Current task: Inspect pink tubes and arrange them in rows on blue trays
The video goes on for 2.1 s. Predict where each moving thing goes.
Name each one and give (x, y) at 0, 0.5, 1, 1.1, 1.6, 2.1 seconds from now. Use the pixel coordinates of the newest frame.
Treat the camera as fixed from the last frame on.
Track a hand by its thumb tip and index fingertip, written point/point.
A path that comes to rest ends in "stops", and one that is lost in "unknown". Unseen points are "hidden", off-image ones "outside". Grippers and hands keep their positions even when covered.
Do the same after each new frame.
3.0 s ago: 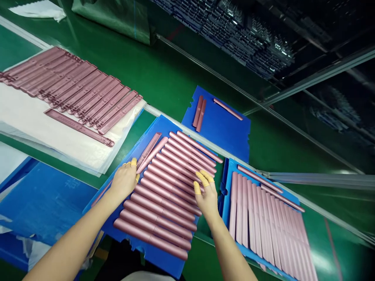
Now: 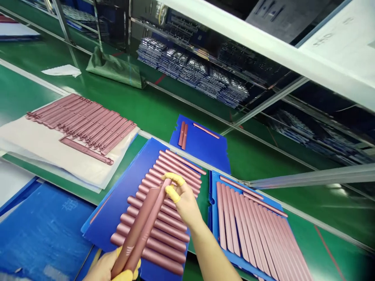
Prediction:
pink tube: hidden (93, 203) (130, 167) (134, 162) (148, 156) (148, 158)
pink tube: (147, 228) (121, 200) stops
right hand: (165, 187)/(165, 176) (137, 164)/(137, 161) (147, 171)/(145, 166) (159, 178)/(155, 173) (181, 200)/(179, 192) (177, 201)/(175, 193)

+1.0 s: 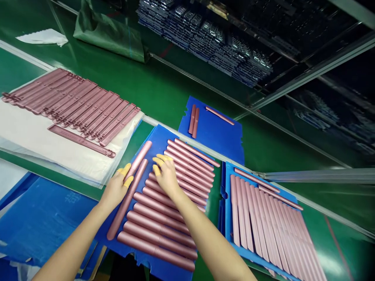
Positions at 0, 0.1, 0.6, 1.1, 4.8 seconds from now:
pink tube: (134, 168) (139, 160) (152, 153) (153, 156) (160, 159)
left hand: (131, 175)/(129, 164) (137, 166)/(136, 156) (149, 155)/(147, 151) (145, 165)/(143, 158) unknown
right hand: (155, 167)/(152, 161) (169, 176)/(165, 169) (194, 199)/(193, 190) (189, 200)/(187, 191) (262, 188)/(255, 177)

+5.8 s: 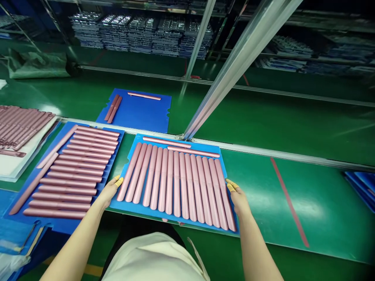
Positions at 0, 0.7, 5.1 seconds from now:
light blue tray of pink tubes: (176, 184) (165, 182) (109, 205)
pink tube: (166, 143) (153, 125) (91, 143)
pink tube: (193, 151) (191, 134) (143, 143)
left hand: (125, 177)/(126, 175) (86, 188)/(91, 177) (7, 263)/(7, 249)
right hand: (228, 185)/(225, 180) (231, 173)/(233, 167) (189, 182)/(191, 169)

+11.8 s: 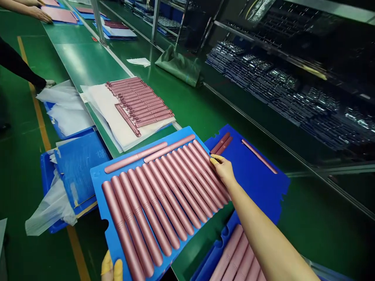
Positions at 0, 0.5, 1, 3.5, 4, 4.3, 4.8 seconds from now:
pink tube: (136, 157) (140, 166) (141, 165) hidden hidden hidden (129, 186)
pink tube: (170, 148) (172, 154) (171, 153) hidden hidden hidden (239, 196)
right hand: (211, 158)/(211, 155) (210, 159)/(209, 157) (200, 156)/(198, 151) unknown

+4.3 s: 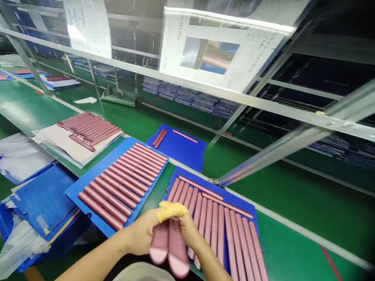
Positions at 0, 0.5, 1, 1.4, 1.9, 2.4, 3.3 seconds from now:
pink tube: (161, 237) (90, 177) (92, 176) (89, 178) (90, 178) (101, 169) (99, 171)
pink tube: (177, 244) (141, 151) (125, 141) (120, 146) (113, 142) stops
left hand: (177, 240)/(188, 220) (95, 169)/(95, 163) (95, 174)/(98, 169) (97, 175)/(100, 168) (99, 173)/(101, 166) (111, 163)/(112, 160) (109, 143)/(111, 142)

